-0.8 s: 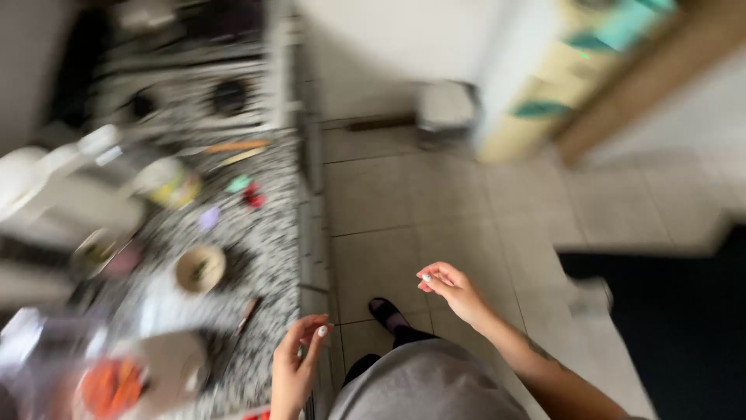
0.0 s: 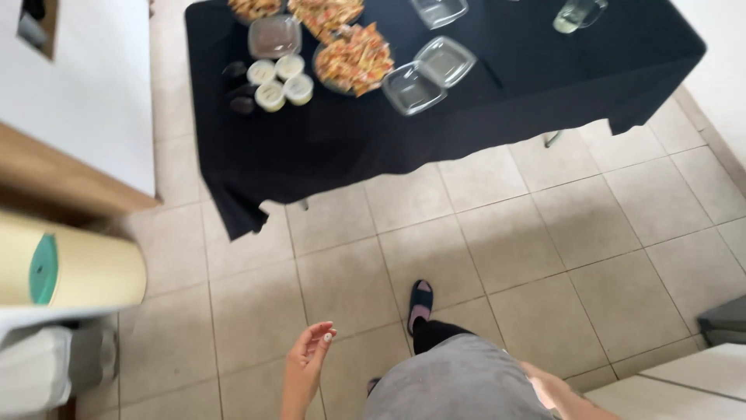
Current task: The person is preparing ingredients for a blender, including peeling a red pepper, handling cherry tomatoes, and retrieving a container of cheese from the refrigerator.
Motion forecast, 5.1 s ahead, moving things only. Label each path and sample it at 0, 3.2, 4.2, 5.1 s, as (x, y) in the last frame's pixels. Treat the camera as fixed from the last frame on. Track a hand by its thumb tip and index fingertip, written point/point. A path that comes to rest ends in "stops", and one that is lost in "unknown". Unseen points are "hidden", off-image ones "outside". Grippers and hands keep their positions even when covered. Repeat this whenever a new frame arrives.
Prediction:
right hand: (521, 373)/(510, 375) outside outside outside

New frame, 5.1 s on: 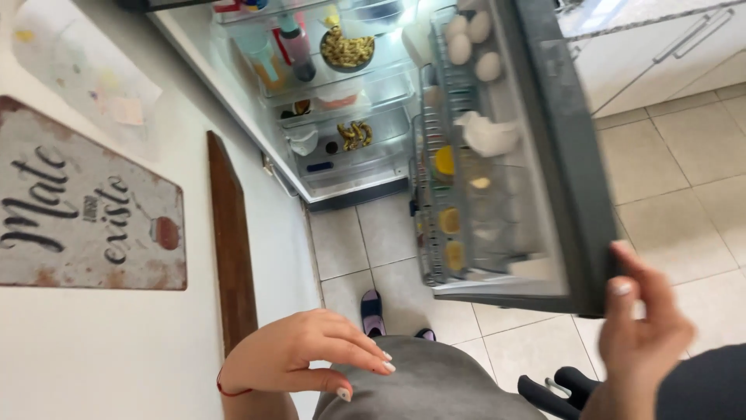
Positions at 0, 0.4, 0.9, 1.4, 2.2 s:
dark gray lower refrigerator door: (525, 163) (433, 151) (296, 151) (296, 151) hidden
left hand: (355, 393)/(387, 372) (461, 359)/(484, 328) (471, 200)/(482, 181) (725, 35)/(737, 28) outside
right hand: (631, 278)/(629, 248) (652, 285)/(643, 271) (701, 206)/(689, 200) outside outside

